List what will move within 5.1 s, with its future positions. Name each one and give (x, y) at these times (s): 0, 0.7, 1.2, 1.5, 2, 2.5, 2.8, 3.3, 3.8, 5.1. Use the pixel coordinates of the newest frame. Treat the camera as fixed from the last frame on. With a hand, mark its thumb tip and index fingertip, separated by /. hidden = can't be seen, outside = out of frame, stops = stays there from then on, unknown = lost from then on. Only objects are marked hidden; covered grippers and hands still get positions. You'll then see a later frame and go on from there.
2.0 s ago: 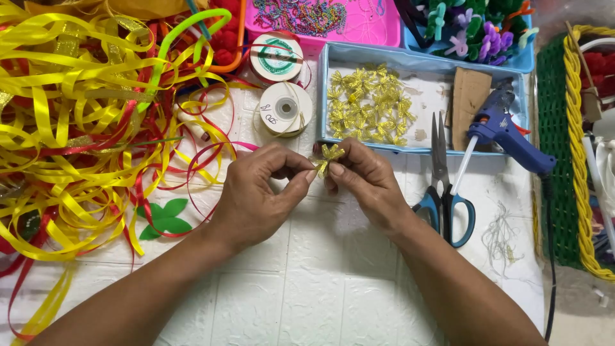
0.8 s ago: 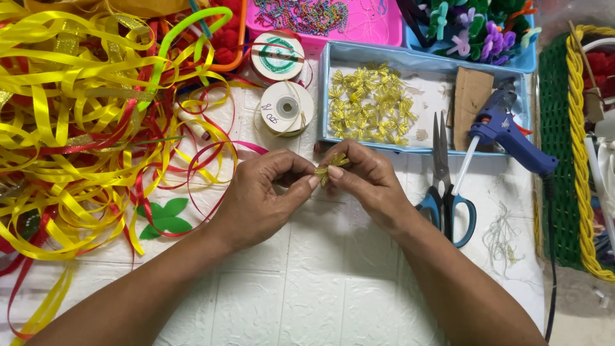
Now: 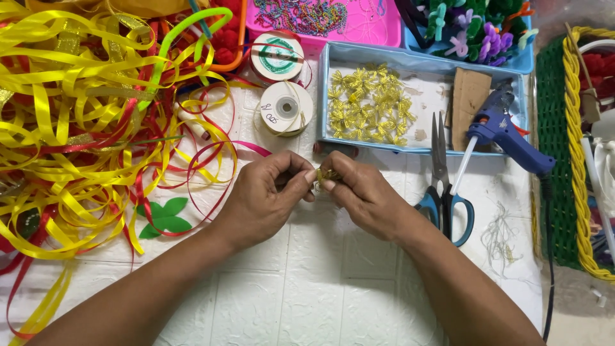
small gold ribbon bow: (324, 176) (327, 170) (328, 168) (329, 167) (330, 168) (331, 169) (331, 170) (344, 174) (349, 158) (370, 117)
left hand: (311, 174)/(315, 182) (317, 179)/(320, 170) (315, 175)/(320, 159) (312, 172)/(318, 160) (316, 176)/(320, 171) (316, 174)/(324, 174) (317, 178)/(324, 173) (333, 174)/(335, 170) (352, 161)/(349, 159) (358, 114)/(359, 117)
right hand: (326, 178)/(320, 186) (330, 170)/(322, 174) (333, 165)/(324, 170) (333, 164)/(327, 171) (334, 164)/(327, 168) (333, 166)/(326, 169) (335, 166)/(328, 171) (350, 175)/(339, 180) (357, 154)/(342, 162) (384, 119)/(387, 123)

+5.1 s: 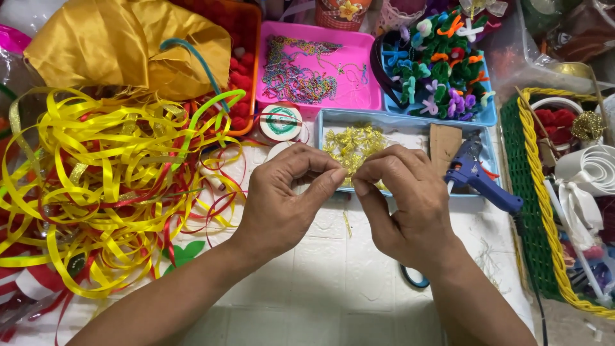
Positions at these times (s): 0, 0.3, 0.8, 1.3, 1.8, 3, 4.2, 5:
left hand: (341, 174)/(342, 175) (343, 175)/(343, 176) (346, 176)/(344, 179) (343, 178)/(344, 177) (346, 184)/(343, 178) (332, 167)/(336, 151) (336, 170)/(342, 151) (337, 178)/(339, 180)

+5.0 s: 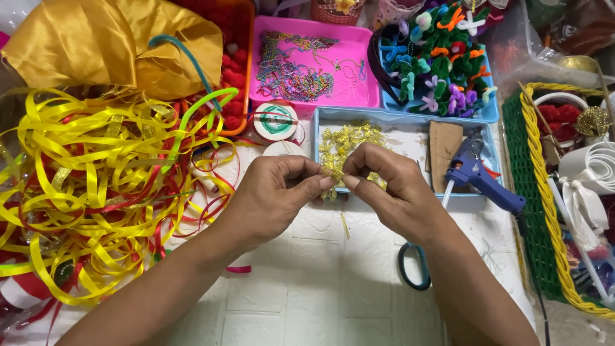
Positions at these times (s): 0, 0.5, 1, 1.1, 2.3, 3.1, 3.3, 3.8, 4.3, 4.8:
left hand: (332, 179)/(334, 181) (334, 176)/(336, 178) (331, 170)/(334, 172) (329, 170)/(332, 171) (337, 180)/(345, 173) (336, 176)/(339, 173) (331, 173)/(334, 171) (330, 171)/(330, 172) (338, 178)/(342, 175) (328, 169)/(333, 167)
right hand: (350, 174)/(345, 181) (352, 172)/(344, 173) (356, 166)/(349, 165) (358, 165)/(349, 164) (360, 166)/(352, 163) (353, 170)/(348, 186) (348, 173)/(349, 190) (358, 163)/(345, 167) (355, 173)/(351, 174) (361, 164)/(347, 170)

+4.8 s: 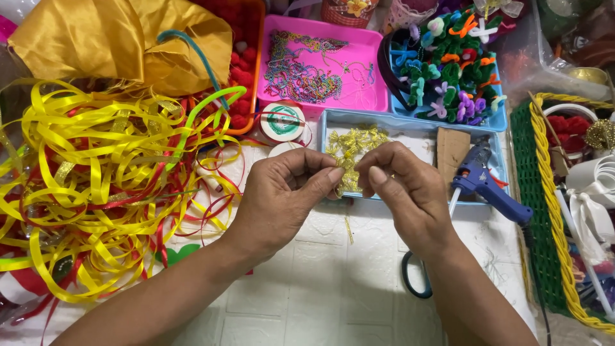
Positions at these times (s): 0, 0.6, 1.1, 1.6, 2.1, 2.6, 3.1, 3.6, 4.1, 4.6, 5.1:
small gold ribbon bow: (347, 177) (349, 173) (347, 173) (350, 169) (353, 165) (344, 174) (350, 177) (350, 178) (366, 167) (361, 168) (359, 169)
left hand: (337, 173)/(341, 171) (342, 176)/(345, 172) (339, 170)/(344, 172) (341, 169)/(342, 162) (340, 176)/(341, 151) (331, 176)/(338, 158) (343, 178)/(345, 169) (341, 174)/(339, 176) (349, 180)/(340, 189) (349, 183)/(349, 184) (343, 176)/(339, 183)
right hand: (372, 169)/(356, 174) (366, 174)/(359, 177) (358, 183)/(353, 192) (350, 182)/(339, 169) (359, 171)/(354, 169) (345, 185)/(358, 197) (347, 183)/(350, 188) (352, 180)/(356, 190) (365, 164)/(364, 171) (363, 166)/(363, 175) (361, 170)/(362, 180)

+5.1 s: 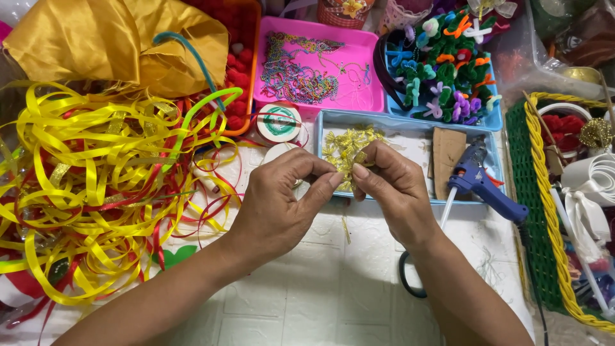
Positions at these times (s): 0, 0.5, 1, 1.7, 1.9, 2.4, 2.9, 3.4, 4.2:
small gold ribbon bow: (355, 168) (354, 169) (349, 172) (340, 174) (347, 162) (344, 166) (342, 169) (335, 185) (317, 211)
left hand: (338, 175)/(335, 183) (347, 188)/(338, 184) (337, 178)/(335, 185) (330, 169)/(330, 172) (337, 181)/(340, 153) (337, 173)/(340, 162) (331, 168)/(335, 165) (332, 188)/(336, 178) (320, 214)/(319, 206)
right hand: (356, 169)/(358, 180) (355, 168)/(355, 179) (351, 174)/(355, 188) (344, 180)/(349, 193) (350, 171)/(352, 184) (351, 171)/(343, 181) (342, 179)/(345, 189) (343, 197)/(331, 205) (330, 216)/(325, 212)

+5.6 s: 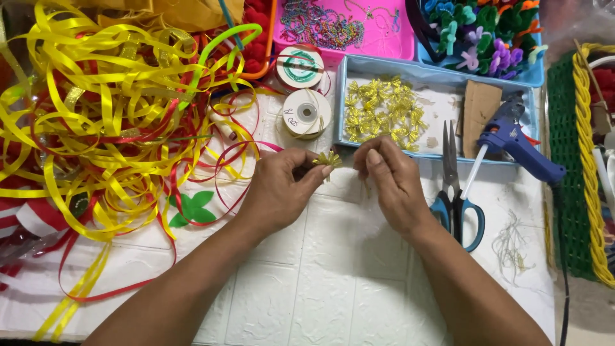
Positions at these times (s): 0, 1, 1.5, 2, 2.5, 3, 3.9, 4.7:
small gold ribbon bow: (327, 161) (332, 161) (334, 175) (335, 179) (336, 177) (336, 178) (337, 175) (342, 173)
left hand: (322, 171)/(323, 172) (335, 165)/(335, 167) (330, 182)/(331, 178) (337, 188)/(333, 186) (331, 181)/(335, 178) (334, 183)/(336, 182) (334, 182)/(336, 179) (329, 164)/(333, 161)
right hand: (374, 150)/(355, 163) (344, 173)/(333, 175) (346, 177)/(345, 188) (338, 179)/(329, 165) (348, 173)/(348, 174) (348, 171)/(345, 178) (349, 171)/(343, 175) (356, 161)/(338, 161)

